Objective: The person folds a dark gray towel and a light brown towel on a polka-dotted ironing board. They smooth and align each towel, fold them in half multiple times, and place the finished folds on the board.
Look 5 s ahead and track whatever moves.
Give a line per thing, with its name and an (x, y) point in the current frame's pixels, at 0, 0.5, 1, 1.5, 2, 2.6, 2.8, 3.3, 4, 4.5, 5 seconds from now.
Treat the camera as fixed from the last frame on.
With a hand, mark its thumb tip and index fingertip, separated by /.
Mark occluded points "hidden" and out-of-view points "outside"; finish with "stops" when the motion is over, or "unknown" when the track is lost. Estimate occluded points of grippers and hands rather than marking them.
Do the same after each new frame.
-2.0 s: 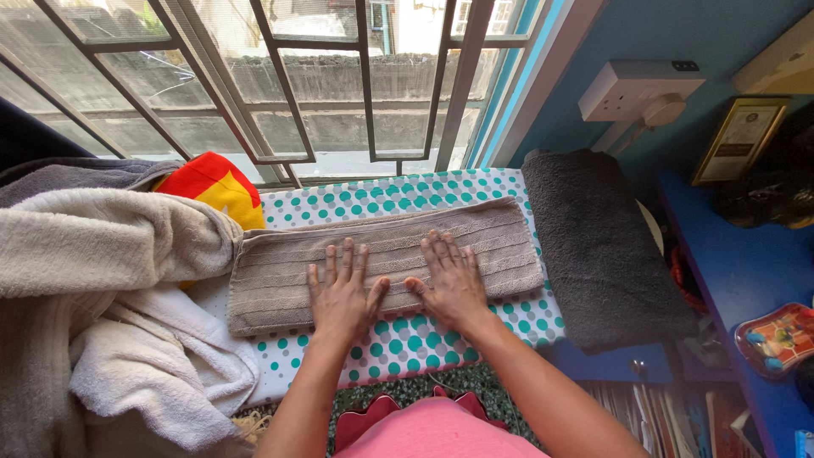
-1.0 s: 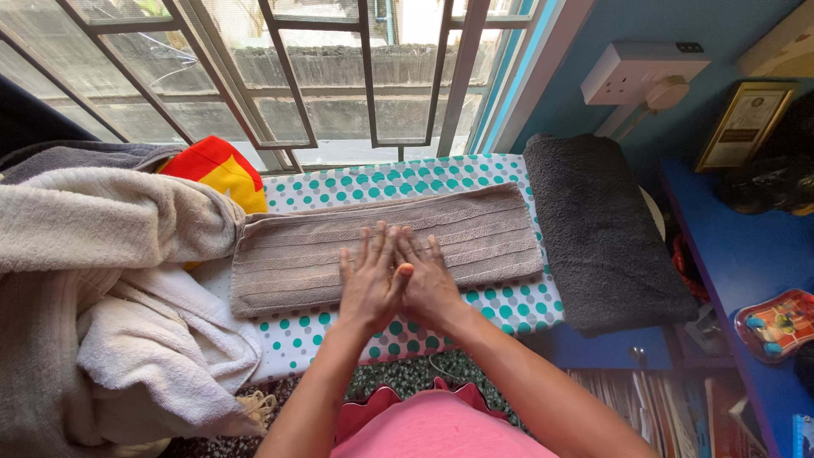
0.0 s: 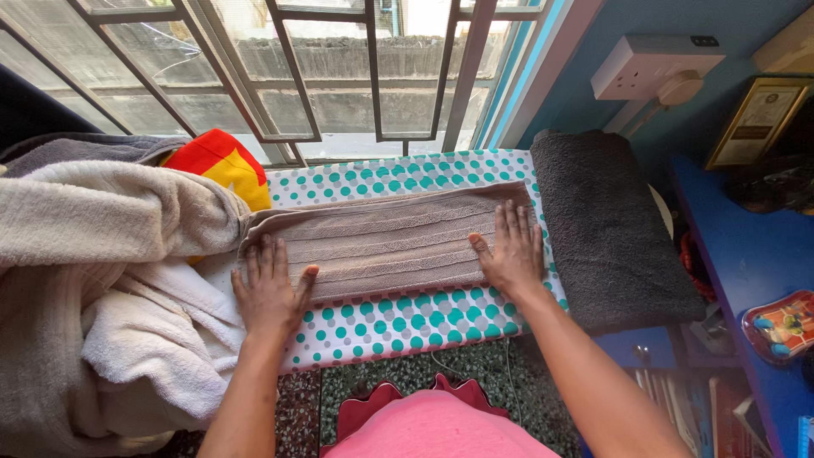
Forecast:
light brown towel: (389, 246) (389, 246) (388, 251) (378, 276) (382, 278) (382, 278) (382, 278) (382, 278) (382, 278) (390, 281) (378, 260)
left hand: (317, 268)/(281, 236) (305, 270)/(263, 256) (284, 279)/(253, 267) (280, 307)/(247, 284) (389, 284)/(370, 247) (310, 275)/(271, 248) (312, 274)/(272, 247) (397, 290)/(377, 251) (313, 276)/(266, 254) (278, 282)/(240, 288) (257, 173)/(253, 153)
right hand: (471, 236)/(502, 204) (480, 235)/(510, 204) (473, 238)/(515, 209) (468, 270)/(507, 227) (385, 295)/(392, 249) (477, 241)/(517, 209) (482, 238)/(524, 209) (404, 283)/(417, 244) (500, 253)/(538, 224) (509, 276)/(514, 270) (515, 294)/(500, 265)

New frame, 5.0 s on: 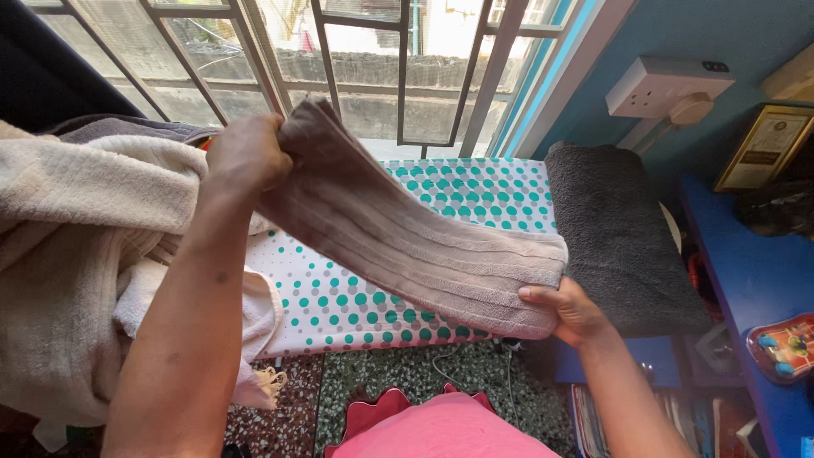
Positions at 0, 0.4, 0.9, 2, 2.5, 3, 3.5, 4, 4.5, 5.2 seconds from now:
light brown towel: (401, 242) (406, 246) (397, 245) (384, 269) (372, 248) (371, 262) (370, 267) (371, 266) stops
left hand: (290, 161)/(288, 143) (364, 225)/(343, 175) (456, 348)/(422, 274) (406, 361)/(415, 317) (391, 328)/(387, 313) (371, 318)/(366, 336) (360, 310)/(358, 326) (381, 317)/(348, 288) (442, 374)/(397, 292) (397, 364)/(395, 294)
right hand: (524, 293)/(511, 267) (527, 276)/(506, 271) (516, 280)/(502, 271) (478, 328)/(476, 277) (449, 324)/(449, 294) (436, 282)/(438, 291) (419, 294)/(432, 294) (418, 292)/(441, 293) (420, 290)/(441, 292) (438, 357)/(404, 295)

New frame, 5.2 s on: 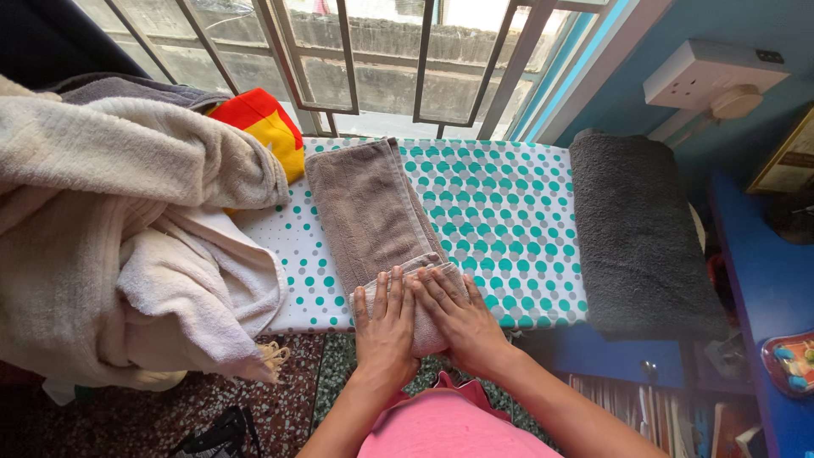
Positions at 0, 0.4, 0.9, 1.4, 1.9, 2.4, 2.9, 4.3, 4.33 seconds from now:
light brown towel: (380, 244) (380, 244) (382, 246) (387, 253) (387, 241) (394, 247) (400, 262) stops
left hand: (404, 350)/(407, 280) (405, 358)/(407, 276) (414, 353)/(402, 297) (376, 343)/(364, 305) (361, 316)/(352, 289) (361, 289)/(352, 299) (363, 291)/(353, 308) (440, 291)/(420, 243) (439, 291)/(420, 243)
right hand: (447, 346)/(417, 281) (451, 331)/(424, 276) (447, 327)/(420, 279) (446, 333)/(419, 286) (447, 312)/(444, 255) (437, 279)/(435, 256) (440, 283)/(442, 272) (441, 276)/(465, 260) (441, 274)/(465, 253)

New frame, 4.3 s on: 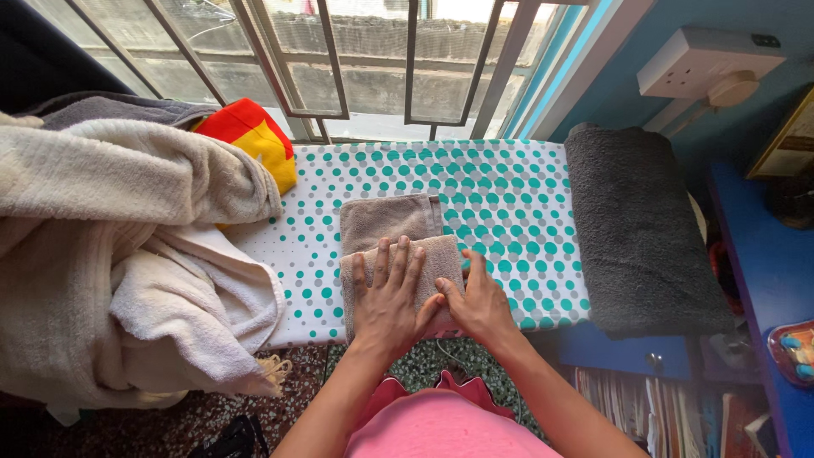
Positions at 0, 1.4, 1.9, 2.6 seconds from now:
left hand: (439, 296)/(417, 247) (360, 268)/(348, 281) (351, 263)/(342, 267) (355, 265)/(328, 246)
right hand: (440, 278)/(464, 255) (406, 276)/(420, 239) (399, 281)/(413, 237) (394, 274)/(408, 229)

